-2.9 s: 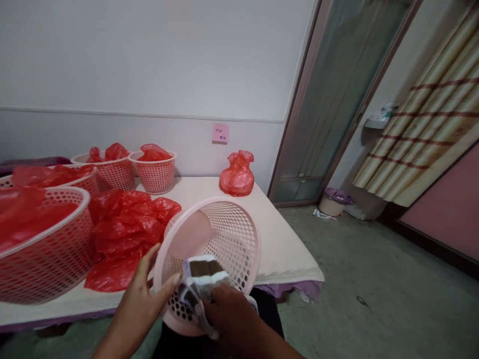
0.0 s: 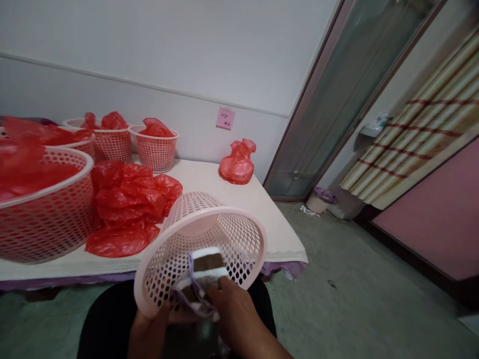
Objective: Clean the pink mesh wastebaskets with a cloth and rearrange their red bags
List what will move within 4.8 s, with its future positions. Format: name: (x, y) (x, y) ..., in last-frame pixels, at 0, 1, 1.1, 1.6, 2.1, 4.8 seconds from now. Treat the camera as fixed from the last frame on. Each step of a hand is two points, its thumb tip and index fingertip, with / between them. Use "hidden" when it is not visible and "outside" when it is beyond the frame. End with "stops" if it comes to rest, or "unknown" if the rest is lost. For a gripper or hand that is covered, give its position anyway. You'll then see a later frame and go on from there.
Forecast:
pink mesh wastebasket: (199, 251) (187, 228) (190, 226) (180, 225) (192, 232) (198, 242)
brown and white striped cloth: (202, 279) (248, 233) (249, 231) (239, 229) (247, 228) (259, 238)
left hand: (170, 294)/(156, 275) (159, 265)/(142, 249) (161, 273)/(138, 248) (181, 279)/(197, 268) (203, 270)/(204, 257) (199, 281)/(193, 264)
right hand: (219, 303)/(211, 296) (251, 238)/(249, 229) (251, 237)/(249, 228) (247, 234)/(245, 226) (236, 241)/(236, 223) (248, 249)/(248, 240)

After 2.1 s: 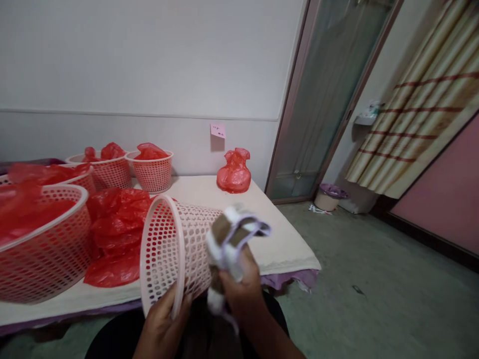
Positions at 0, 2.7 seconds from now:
pink mesh wastebasket: (180, 254) (189, 263)
brown and white striped cloth: (231, 244) (254, 251)
left hand: (191, 295)/(195, 280) (189, 308)/(186, 288)
right hand: (219, 261)/(220, 240) (243, 265)/(243, 255)

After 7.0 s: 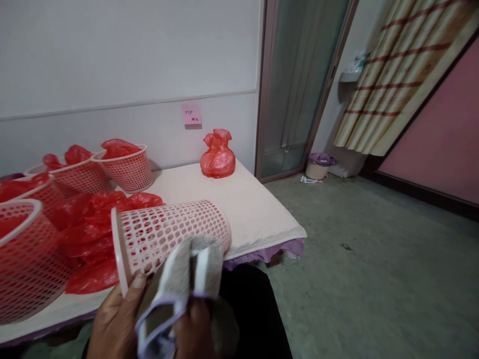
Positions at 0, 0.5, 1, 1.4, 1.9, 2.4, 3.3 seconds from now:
pink mesh wastebasket: (168, 237) (166, 251) (163, 243) (152, 254) (162, 234) (160, 247) (154, 248)
brown and white striped cloth: (182, 289) (201, 273) (205, 267) (208, 254) (178, 283) (187, 281) (191, 264)
left hand: (148, 273)/(152, 272) (138, 245)/(153, 232) (179, 303)/(177, 266) (167, 322)/(179, 292) (150, 264)/(152, 269) (137, 249)/(148, 242) (183, 315)/(181, 298)
right hand: (170, 321)/(176, 289) (189, 299)/(197, 272) (188, 302)/(195, 266) (199, 285)/(201, 257) (170, 318)/(163, 288) (177, 314)/(177, 288) (188, 305)/(184, 271)

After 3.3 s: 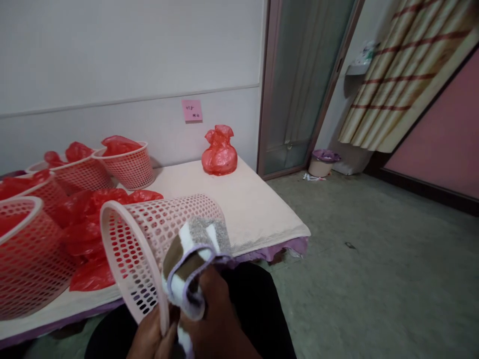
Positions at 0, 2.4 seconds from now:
pink mesh wastebasket: (156, 247) (170, 251)
brown and white striped cloth: (193, 264) (235, 246)
left hand: (185, 315)/(183, 298) (157, 278)/(153, 266)
right hand: (190, 307)/(186, 271) (215, 271)/(217, 254)

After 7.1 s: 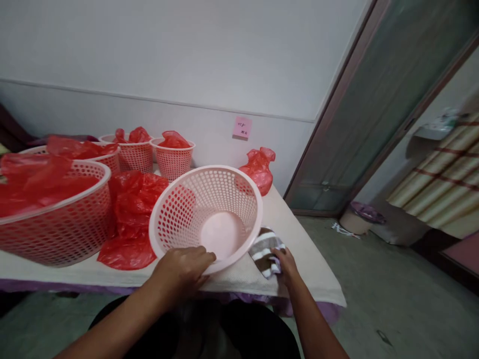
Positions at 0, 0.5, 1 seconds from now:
pink mesh wastebasket: (208, 219) (233, 210) (230, 212)
left hand: (204, 266)/(209, 262) (234, 235)/(232, 235) (179, 222)/(182, 213)
right hand: (272, 245)/(274, 244) (282, 251)/(287, 250) (278, 251)/(281, 250)

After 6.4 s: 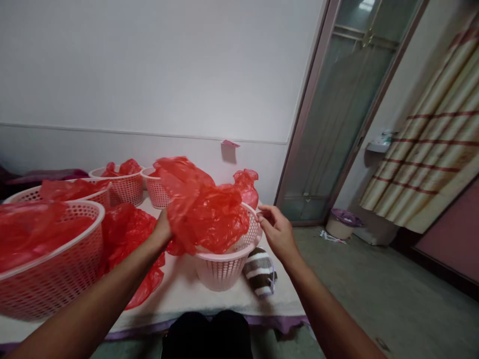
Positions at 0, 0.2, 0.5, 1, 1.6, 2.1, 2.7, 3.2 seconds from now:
red plastic bag: hidden (213, 223) (215, 222) (223, 226) (231, 232) (223, 228) (222, 222) (221, 221)
right hand: (259, 216)/(258, 209) (256, 228)/(250, 223) (246, 226)/(241, 203) (260, 241)/(258, 245) (278, 240)/(272, 231) (232, 269)/(226, 266) (239, 262)/(232, 251) (254, 266)/(245, 265)

